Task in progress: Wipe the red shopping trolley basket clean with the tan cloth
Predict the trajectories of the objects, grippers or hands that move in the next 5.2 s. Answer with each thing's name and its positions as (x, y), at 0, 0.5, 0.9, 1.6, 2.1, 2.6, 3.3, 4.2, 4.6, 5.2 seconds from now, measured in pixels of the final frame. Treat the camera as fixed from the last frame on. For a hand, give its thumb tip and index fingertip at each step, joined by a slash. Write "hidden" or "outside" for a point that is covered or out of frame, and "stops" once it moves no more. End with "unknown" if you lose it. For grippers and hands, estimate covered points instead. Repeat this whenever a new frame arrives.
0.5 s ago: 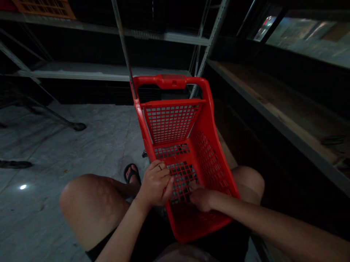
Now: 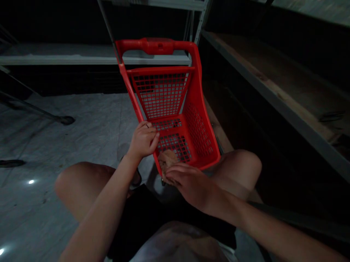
red shopping trolley: (168, 116) (165, 106) (163, 100) (154, 104) (159, 105) (159, 108) (154, 106) (153, 109) (156, 108) (155, 101)
tan cloth: (168, 162) (192, 133) (183, 137) (178, 130) (105, 97) (147, 120) (162, 123) (83, 97) (171, 120) (143, 114)
left hand: (159, 134)/(156, 143) (161, 117)/(158, 126) (171, 118)/(169, 127) (175, 135)/(175, 121) (113, 110)/(113, 99) (145, 126)/(149, 117) (158, 132)/(163, 123) (91, 113)/(96, 102) (179, 131)/(180, 122) (159, 131)/(157, 116)
right hand: (172, 180)/(162, 183) (193, 148)/(185, 144) (185, 147)/(177, 136) (185, 125)/(185, 132) (184, 122)/(185, 131) (185, 125)/(188, 133) (191, 128)/(194, 139) (186, 133)/(189, 142) (193, 127)/(198, 134) (192, 122)/(197, 129)

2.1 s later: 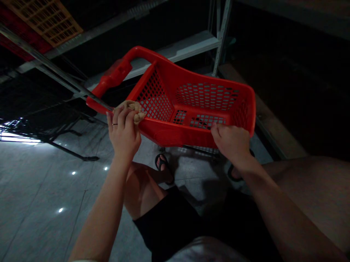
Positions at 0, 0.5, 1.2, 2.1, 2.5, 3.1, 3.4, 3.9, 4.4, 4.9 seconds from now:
red shopping trolley: (183, 108) (184, 111) (178, 110) (177, 114) (180, 111) (178, 104) (175, 104) (172, 105) (172, 104) (172, 99)
tan cloth: (132, 111) (170, 127) (187, 129) (117, 114) (197, 124) (167, 120) (188, 122) (171, 129) (129, 126) (188, 136)
left hand: (139, 122)/(139, 111) (169, 134)/(173, 123) (183, 139)/(188, 128) (124, 127)/(127, 116) (208, 137)/(208, 125) (184, 137)/(181, 122) (190, 141)/(197, 130) (186, 140)/(179, 126) (137, 133)/(130, 124) (197, 149)/(194, 134)
right hand: (214, 124)/(217, 134) (216, 127)/(221, 135) (225, 131)/(231, 144) (217, 138)/(223, 148) (228, 129)/(237, 137) (225, 123)/(234, 131) (225, 125)/(233, 135) (225, 126)/(230, 136) (226, 130)/(228, 142) (208, 130)/(212, 137)

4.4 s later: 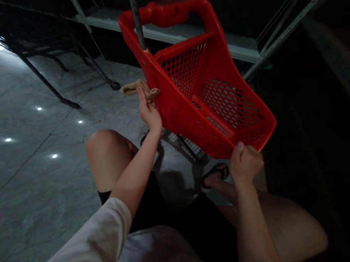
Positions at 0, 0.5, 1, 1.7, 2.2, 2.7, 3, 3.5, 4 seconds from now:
red shopping trolley: (200, 91) (202, 86) (204, 83) (203, 84) (203, 86) (199, 85) (199, 86) (197, 90) (197, 92)
tan cloth: (140, 90) (198, 132) (172, 100) (175, 78) (180, 95) (191, 129) (193, 124) (181, 120) (180, 124)
left hand: (146, 101)/(143, 88) (201, 148)/(207, 133) (182, 110)/(180, 99) (173, 83)/(168, 71) (180, 99)/(177, 94) (200, 138)/(198, 135) (197, 136)/(194, 121) (188, 125)/(185, 116) (184, 127)/(184, 123)
right hand: (239, 144)/(232, 155) (222, 135)/(219, 143) (221, 134)/(219, 143) (221, 136)/(219, 147) (211, 124)/(214, 139) (204, 119)/(200, 126) (202, 117)/(197, 124) (200, 119)/(196, 128) (194, 115)/(192, 126)

